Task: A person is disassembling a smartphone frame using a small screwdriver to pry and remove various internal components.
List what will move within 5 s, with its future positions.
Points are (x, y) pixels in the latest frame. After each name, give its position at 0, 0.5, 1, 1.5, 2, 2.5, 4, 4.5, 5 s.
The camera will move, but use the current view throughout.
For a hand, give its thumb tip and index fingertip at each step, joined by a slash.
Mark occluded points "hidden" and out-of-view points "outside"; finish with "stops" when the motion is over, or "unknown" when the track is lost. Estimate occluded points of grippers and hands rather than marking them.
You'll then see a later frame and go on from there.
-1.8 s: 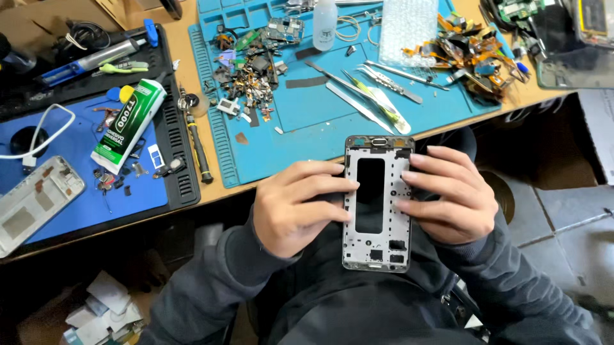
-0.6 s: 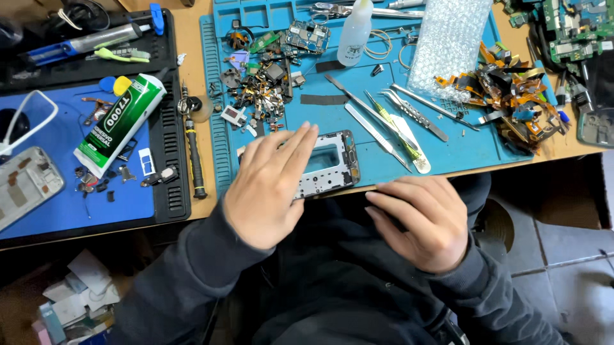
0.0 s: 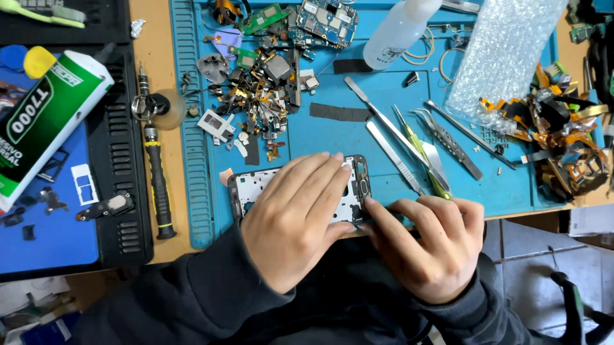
left hand: (355, 225)/(348, 169) (354, 211)/(340, 163) (352, 222)/(341, 163) (350, 223)/(341, 162) (350, 227)/(344, 161) (348, 226)/(343, 162) (355, 220)/(348, 164) (364, 224)/(358, 178) (356, 224)/(354, 179)
right hand: (361, 220)/(368, 201) (359, 215)/(364, 199) (361, 194)/(370, 179) (349, 192)/(365, 171) (357, 198)/(369, 181) (362, 185)/(382, 181) (422, 190)/(424, 182) (418, 198)/(422, 184) (427, 145)/(432, 132)

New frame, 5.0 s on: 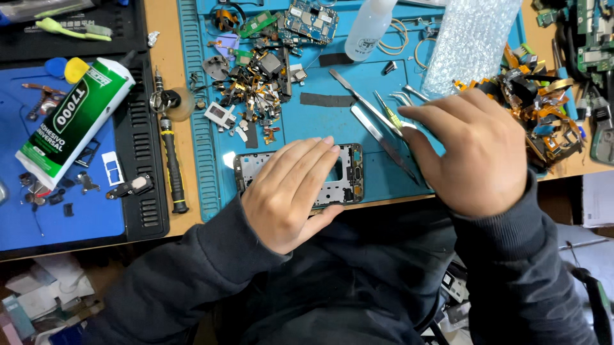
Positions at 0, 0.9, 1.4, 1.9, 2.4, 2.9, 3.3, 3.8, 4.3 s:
smartphone mid-frame: (299, 178) (300, 178) (300, 178) (303, 182) (289, 202) (303, 177) (326, 184) (318, 179) (305, 179)
green precision screwdriver: (396, 126) (408, 136) (473, 153) (508, 188) (496, 211) (514, 199) (499, 200) (503, 214) (427, 173)
left hand: (346, 199)/(337, 152) (336, 305)/(314, 326) (310, 233)/(306, 245) (282, 219)/(271, 153) (246, 196)/(254, 198) (277, 204)/(281, 195) (322, 226)/(317, 197) (274, 172)/(288, 161) (333, 213)/(303, 138)
right hand: (403, 122)/(407, 110) (426, 169)/(436, 160) (501, 174)/(506, 170) (547, 203)/(527, 186) (534, 225)/(503, 203) (544, 202)/(506, 185) (486, 195)/(478, 188) (529, 224)/(514, 215) (413, 171)/(436, 167)

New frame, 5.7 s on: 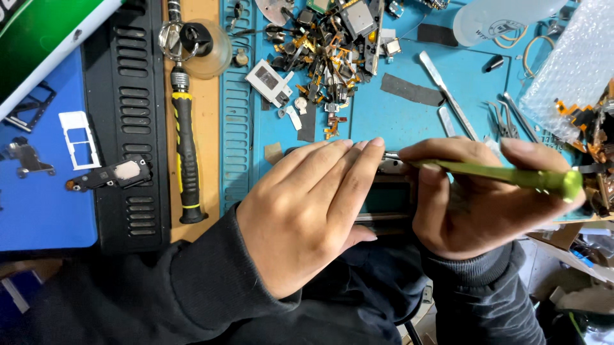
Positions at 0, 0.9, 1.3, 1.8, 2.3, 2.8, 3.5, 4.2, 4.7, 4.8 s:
green precision screwdriver: (485, 172) (479, 194) (480, 200) (461, 207) (486, 171) (473, 166) (569, 176) (526, 165) (512, 188) (510, 207)
left hand: (376, 225)/(377, 144) (371, 227)/(375, 145) (369, 228)/(374, 145) (377, 203)/(385, 150) (367, 223)/(380, 155) (355, 213)/(364, 190) (355, 180)/(364, 197) (370, 235)/(377, 176) (367, 237)/(373, 181) (374, 227)/(377, 178)
right hand: (442, 160)/(519, 168) (429, 174)/(496, 188) (428, 191)/(490, 194) (415, 189)/(453, 181) (440, 172)/(493, 140) (428, 162)/(465, 147) (553, 172)/(598, 173) (477, 160)/(510, 155) (472, 175)/(510, 166) (474, 184)/(494, 180)

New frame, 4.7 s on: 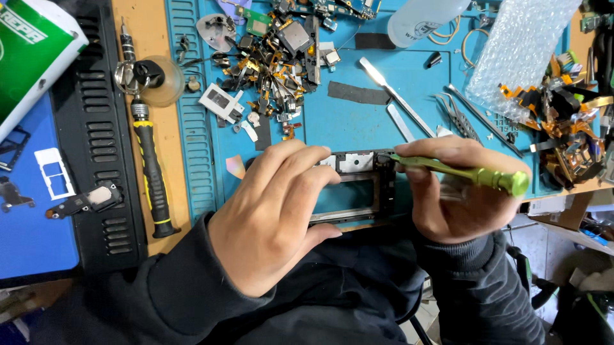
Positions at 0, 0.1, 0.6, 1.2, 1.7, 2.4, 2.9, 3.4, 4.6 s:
green precision screwdriver: (456, 172) (456, 189) (541, 197) (510, 201) (488, 194) (478, 214) (480, 206) (484, 228) (472, 241)
left hand: (339, 234)/(329, 180) (343, 223)/(331, 177) (349, 229)/(342, 174) (351, 222)/(338, 167) (348, 221)/(337, 167) (345, 226)/(336, 170) (346, 226)/(337, 168) (347, 225)/(337, 171) (343, 228)/(330, 163)
right hand: (422, 164)/(449, 152) (424, 172)/(438, 166) (496, 177)/(531, 186) (463, 184)/(517, 191) (449, 185)/(500, 189) (446, 200)/(476, 190) (441, 194)/(458, 188) (447, 217)/(456, 212) (433, 229)/(434, 240)

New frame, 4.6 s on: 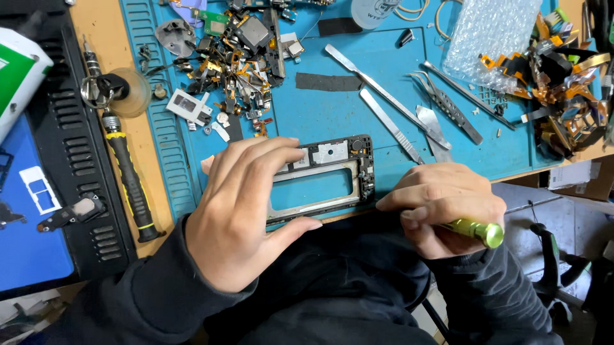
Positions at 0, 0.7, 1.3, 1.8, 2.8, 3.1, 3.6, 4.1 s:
smartphone mid-frame: (297, 180) (294, 180) (289, 178) (291, 179) (302, 188) (295, 180) (241, 156) (237, 160)
green precision screwdriver: (448, 223) (460, 211) (438, 218) (454, 192) (430, 270) (544, 289) (404, 204) (383, 205)
left hand: (323, 221)/(298, 157) (317, 211)/(287, 152) (314, 208)/(289, 155) (313, 205)/(293, 162) (316, 211)/(310, 186) (314, 217)/(282, 180) (251, 216)/(151, 135) (250, 218)/(147, 131)
right hand: (407, 215)/(412, 225) (423, 202)/(458, 197) (400, 208)/(406, 211) (425, 181)/(458, 183) (391, 255)/(399, 251) (479, 247)/(488, 227) (380, 174)/(368, 174) (358, 186)/(360, 186)

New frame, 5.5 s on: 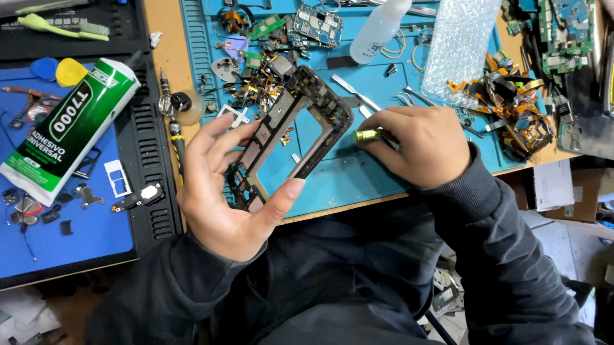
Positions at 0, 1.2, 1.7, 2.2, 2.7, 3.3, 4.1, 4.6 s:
smartphone mid-frame: (288, 144) (293, 144) (296, 145) (291, 150) (293, 150) (289, 148) (281, 141) (240, 134)
green precision screwdriver: (389, 133) (482, 99) (485, 111) (401, 159) (394, 162) (514, 105) (350, 171) (515, 117)
left hand: (297, 184)/(227, 119) (301, 186)/(229, 119) (303, 194)/(231, 117) (296, 196)/(231, 119) (298, 194)/(231, 119) (296, 191)/(230, 118) (277, 189)/(225, 121) (197, 155)/(235, 115)
right hand: (362, 141)/(366, 134) (452, 106)/(470, 96) (450, 116)/(455, 113) (385, 164)/(377, 156) (381, 167)/(374, 158) (491, 99)/(501, 92) (338, 173)/(329, 166) (490, 115)/(504, 108)

